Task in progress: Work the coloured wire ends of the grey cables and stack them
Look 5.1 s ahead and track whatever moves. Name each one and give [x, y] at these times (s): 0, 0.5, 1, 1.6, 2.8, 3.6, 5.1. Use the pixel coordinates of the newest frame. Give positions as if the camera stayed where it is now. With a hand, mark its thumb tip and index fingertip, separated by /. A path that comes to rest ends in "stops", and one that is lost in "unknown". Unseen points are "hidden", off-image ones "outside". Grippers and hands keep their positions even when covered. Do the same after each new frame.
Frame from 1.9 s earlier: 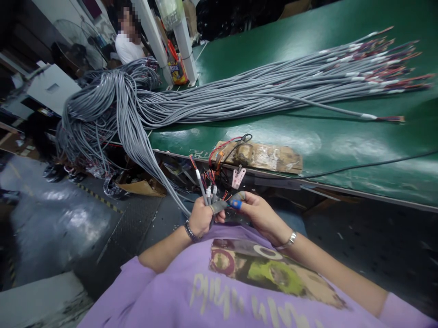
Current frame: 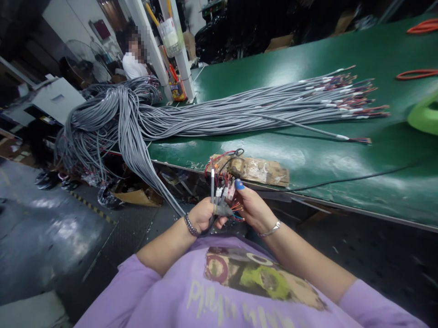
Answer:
bunch of grey cables with coloured wire ends: [219, 197] [213, 205] [214, 199] [214, 202] [208, 205] [211, 202] [213, 200]
left hand: [236, 213]/[228, 211] [235, 214]/[224, 222] [236, 207]/[226, 215] [234, 210]/[226, 218] [229, 208]/[224, 220] [232, 204]/[227, 213] [233, 204]/[226, 211]

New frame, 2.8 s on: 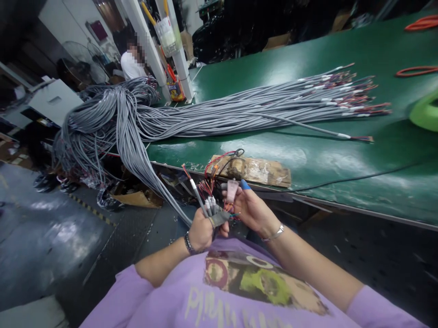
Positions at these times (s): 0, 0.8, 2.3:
left hand: [231, 210]/[225, 222] [233, 205]/[228, 215] [234, 206]/[227, 213]

